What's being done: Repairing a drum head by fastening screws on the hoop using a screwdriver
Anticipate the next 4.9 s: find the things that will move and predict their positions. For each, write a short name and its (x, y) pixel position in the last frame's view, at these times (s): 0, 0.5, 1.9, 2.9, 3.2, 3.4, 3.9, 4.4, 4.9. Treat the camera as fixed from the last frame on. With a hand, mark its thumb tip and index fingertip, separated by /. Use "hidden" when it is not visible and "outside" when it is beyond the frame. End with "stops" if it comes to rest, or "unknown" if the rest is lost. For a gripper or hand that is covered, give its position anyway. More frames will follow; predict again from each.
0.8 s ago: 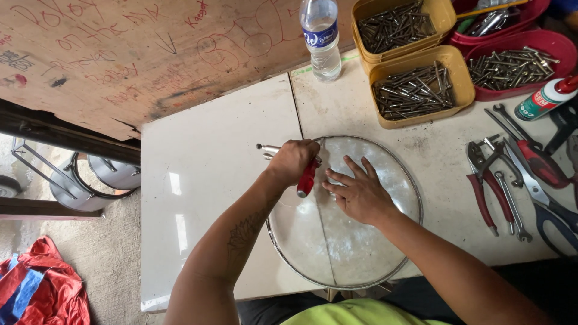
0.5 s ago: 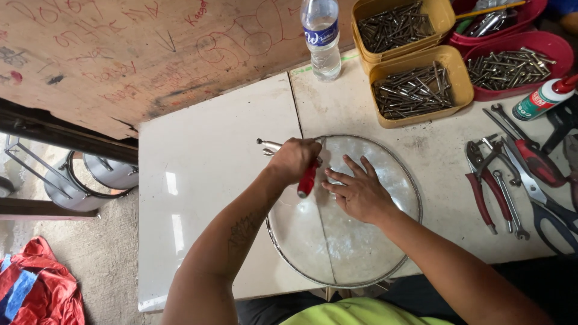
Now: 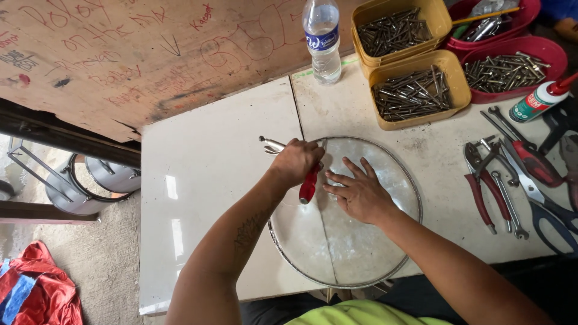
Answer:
right hand: (339, 195)/(321, 187) (340, 194)/(322, 188) (340, 193)/(325, 190) (334, 192)/(328, 170) stops

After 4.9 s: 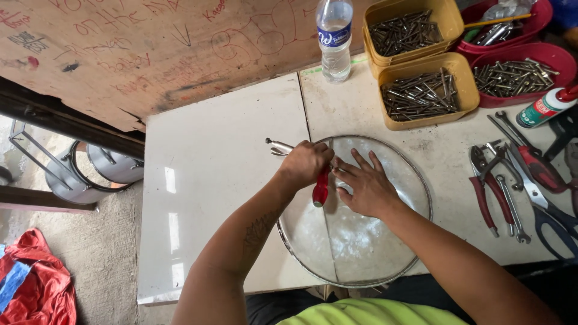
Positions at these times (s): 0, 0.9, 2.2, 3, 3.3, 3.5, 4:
red screwdriver clamped in locking pliers: (317, 169) (317, 167) (319, 167) (319, 166) (319, 164) (285, 173) (232, 225)
left hand: (327, 165)/(327, 161) (329, 163)/(327, 159) (332, 161)/(328, 158) (331, 163)/(329, 159) (331, 161)/(329, 156) (303, 166)/(300, 159) (235, 227)/(232, 209)

